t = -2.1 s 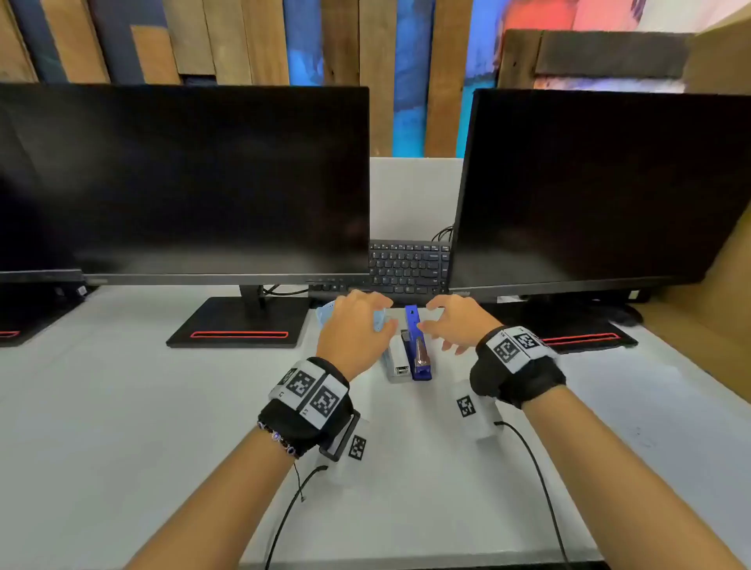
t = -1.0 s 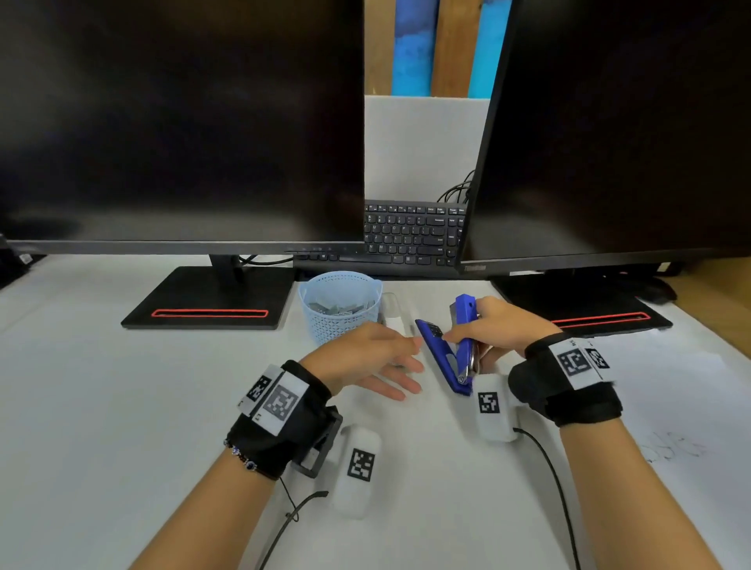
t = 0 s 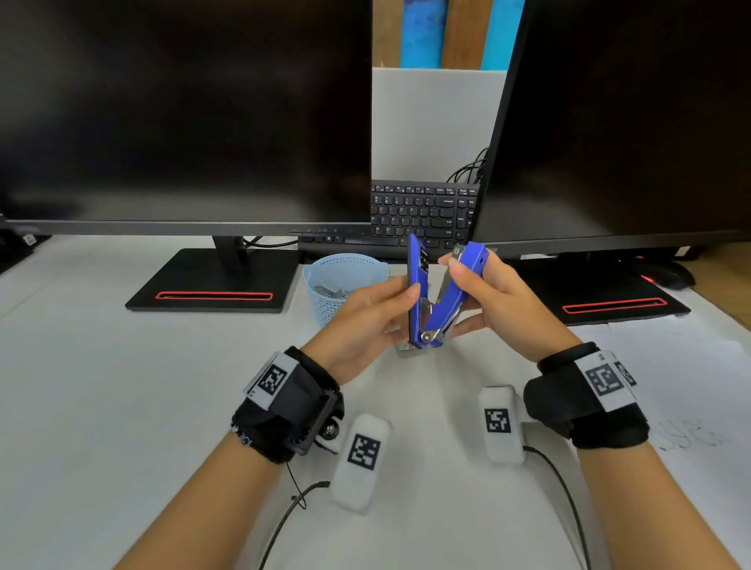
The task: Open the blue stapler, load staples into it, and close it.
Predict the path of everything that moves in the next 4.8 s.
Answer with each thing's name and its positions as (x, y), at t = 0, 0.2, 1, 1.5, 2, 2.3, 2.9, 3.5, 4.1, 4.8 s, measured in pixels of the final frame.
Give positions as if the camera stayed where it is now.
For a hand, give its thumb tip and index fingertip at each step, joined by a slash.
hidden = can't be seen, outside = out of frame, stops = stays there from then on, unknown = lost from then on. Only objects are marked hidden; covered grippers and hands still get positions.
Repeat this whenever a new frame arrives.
blue stapler: (437, 301) (416, 310) (402, 329) (401, 331) (398, 317) (388, 304) (342, 290) (326, 291) (330, 295) (310, 301)
left hand: (418, 291)/(428, 286) (415, 290)/(421, 294) (411, 284)/(398, 263) (412, 285)/(396, 257) (391, 275)/(377, 257) (332, 236)/(319, 214) (300, 222)/(282, 212) (282, 225)/(294, 229) (290, 224)/(308, 232) (272, 229)/(305, 247)
right hand: (451, 264)/(440, 267) (431, 275)/(419, 286) (430, 273)/(397, 293) (425, 281)/(395, 297) (434, 269)/(423, 296) (447, 274)/(455, 270) (407, 305)/(394, 277) (379, 337)/(361, 313) (370, 391)/(380, 363) (369, 336)/(378, 329)

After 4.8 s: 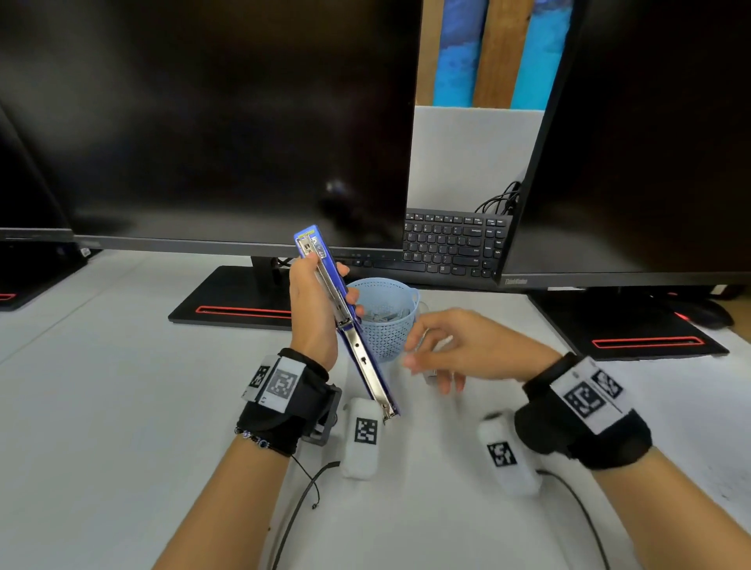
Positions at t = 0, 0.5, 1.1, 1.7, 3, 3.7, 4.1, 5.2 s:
blue stapler: (347, 323) (336, 327) (340, 336) (340, 336) (341, 335) (347, 325) (365, 330) (367, 336)
strip of staples: hidden hidden hidden hidden (376, 285) (366, 244) (362, 248) (356, 262)
left hand: (314, 254)/(343, 272) (299, 259)/(331, 275) (301, 264)/(326, 277) (305, 264)/(335, 281) (305, 264)/(335, 280) (340, 267)/(349, 259) (361, 281)/(370, 256) (364, 279)/(367, 257)
right hand: (401, 361)/(409, 354) (393, 283)/(390, 283) (367, 314)/(362, 313) (377, 324)/(369, 321) (373, 274)/(378, 281) (370, 231)/(375, 238) (361, 232)/(358, 233) (348, 247)/(350, 253)

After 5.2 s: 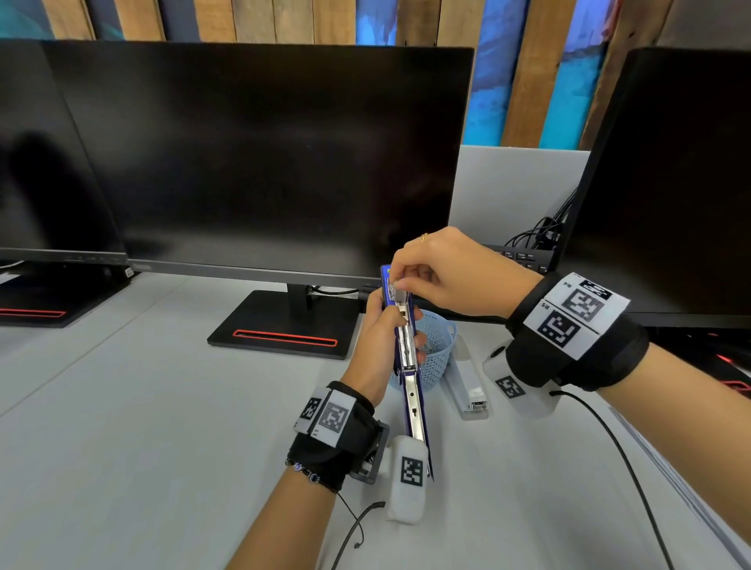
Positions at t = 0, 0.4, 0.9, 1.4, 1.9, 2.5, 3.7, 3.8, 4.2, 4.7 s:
blue stapler: (407, 368) (407, 368) (410, 371) (410, 372) (409, 370) (409, 369) (410, 370) (410, 370) (410, 367) (413, 339)
strip of staples: (400, 295) (400, 295) (404, 297) (404, 297) (402, 297) (401, 294) (400, 286) (399, 286) (394, 287) (378, 269)
left hand: (405, 311)/(408, 290) (404, 310)/(407, 290) (407, 315)/(411, 293) (416, 318)/(415, 300) (404, 315)/(408, 294) (405, 314)/(409, 290) (407, 317)/(411, 294) (406, 315)/(410, 292) (410, 311)/(409, 289) (389, 295)/(379, 269)
right hand: (394, 280)/(394, 287) (397, 280)/(398, 286) (398, 282)/(398, 285) (397, 280)/(397, 284) (394, 280)/(395, 285) (394, 278)/(394, 283) (397, 284)/(393, 270) (397, 290)/(391, 275) (407, 294)/(397, 254) (432, 344)/(430, 329)

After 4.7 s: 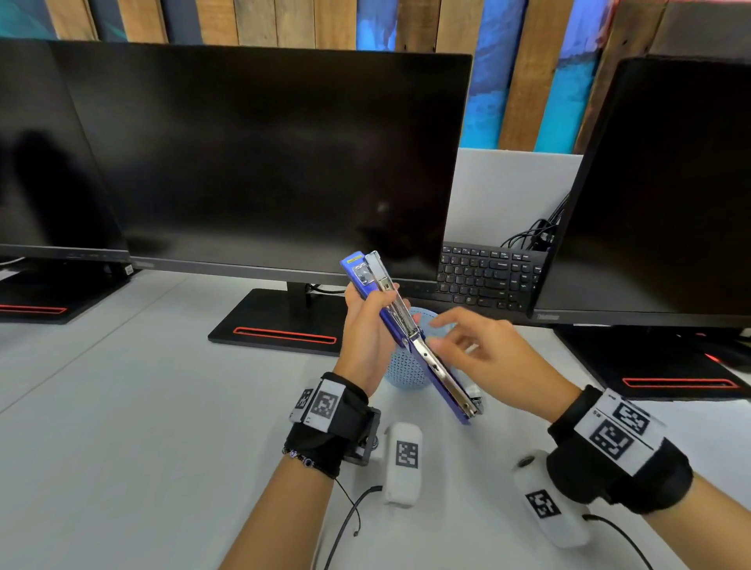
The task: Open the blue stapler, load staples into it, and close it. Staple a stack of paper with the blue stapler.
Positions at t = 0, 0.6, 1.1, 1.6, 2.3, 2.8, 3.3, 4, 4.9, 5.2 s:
blue stapler: (412, 336) (396, 316) (413, 299) (409, 298) (529, 382) outside outside outside outside outside
strip of staples: (378, 268) (359, 265) hidden hidden hidden hidden hidden hidden hidden hidden
stack of white paper with handwriting: (713, 452) (713, 452) (713, 452) (713, 452) (713, 452) (713, 452) (713, 452) outside outside outside
left hand: (388, 293)/(379, 268) (343, 272)/(368, 263) (427, 286)/(415, 262) (442, 304)/(405, 260) (541, 363)/(529, 327) (707, 419)/(685, 429) (732, 488)/(703, 500) (742, 526)/(715, 524) (636, 431)/(628, 432) (595, 399)/(584, 404)
right hand: (430, 340)/(428, 326) (440, 341)/(457, 337) (428, 316)/(431, 305) (424, 337)/(442, 319) (523, 405)/(519, 390) outside outside outside outside outside

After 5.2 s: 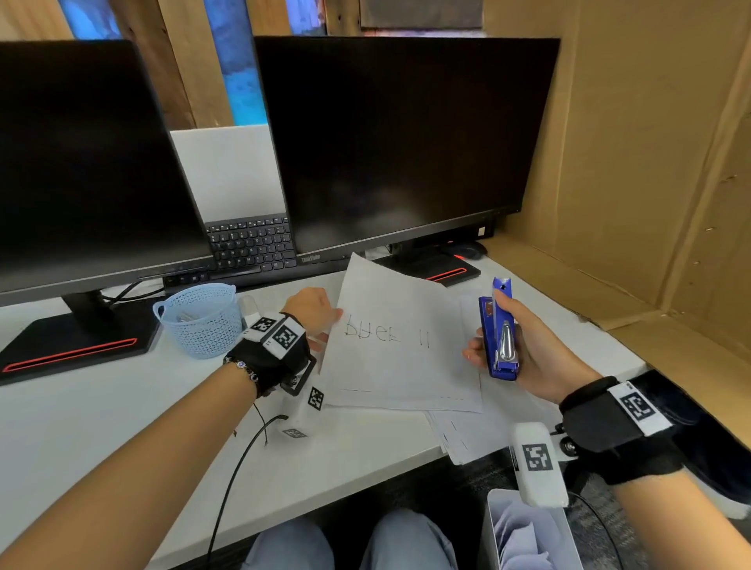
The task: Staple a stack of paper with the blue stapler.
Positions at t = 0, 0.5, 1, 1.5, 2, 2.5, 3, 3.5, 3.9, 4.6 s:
blue stapler: (500, 331) (476, 353) (489, 344) (478, 341) (477, 344) (476, 342) (471, 346) (468, 334) (408, 405) (409, 399)
stack of white paper with handwriting: (402, 341) (403, 351) (385, 348) (387, 344) (377, 352) (387, 348) (379, 347) (372, 307) (350, 263) (359, 260)
left hand: (344, 309)/(334, 315) (349, 341)/(343, 355) (327, 352)/(322, 347) (340, 326)/(335, 315) (334, 335)/(344, 307) (342, 331)/(357, 322) (353, 346)/(364, 342) (335, 314)/(342, 307) (304, 278)/(311, 274) (309, 281)/(313, 267)
right hand: (495, 295)/(475, 328) (461, 319)/(454, 340) (474, 312)/(467, 334) (472, 307)/(460, 324) (468, 310)/(459, 331) (472, 308)/(468, 321) (468, 313)/(465, 323) (467, 301)/(442, 329) (404, 365)/(381, 418) (408, 346)/(361, 383)

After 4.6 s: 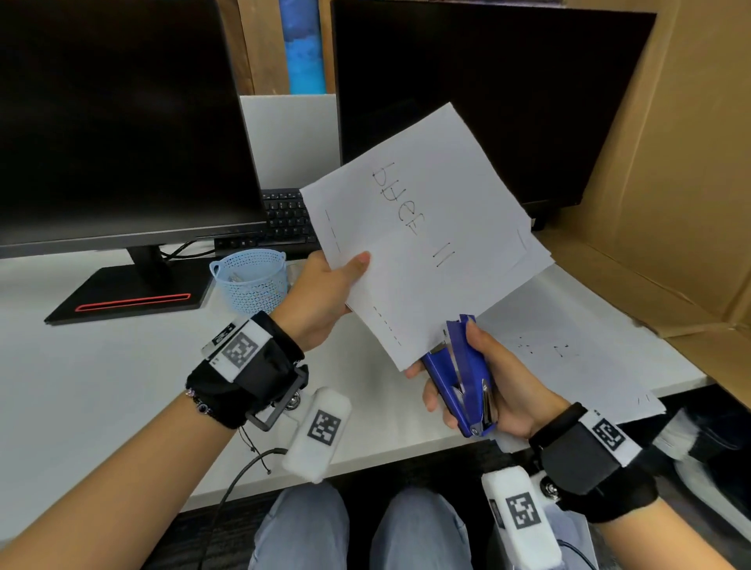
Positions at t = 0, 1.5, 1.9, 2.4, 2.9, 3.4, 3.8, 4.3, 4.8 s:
blue stapler: (461, 378) (475, 392) (480, 381) (484, 384) (482, 386) (481, 388) (485, 389) (491, 379) (492, 382)
stack of white paper with handwriting: (422, 235) (450, 250) stops
left hand: (366, 253)/(370, 240) (391, 265)/(402, 251) (387, 265)/(398, 249) (386, 266)/(396, 250) stops
right hand: (469, 325)/(411, 357) (451, 326)/(423, 361) (481, 318)/(429, 342) (472, 321)/(436, 350) (469, 327)/(438, 362) (466, 328)/(440, 363) (460, 324)/(434, 354) (485, 314)/(435, 335) (479, 317)/(441, 346)

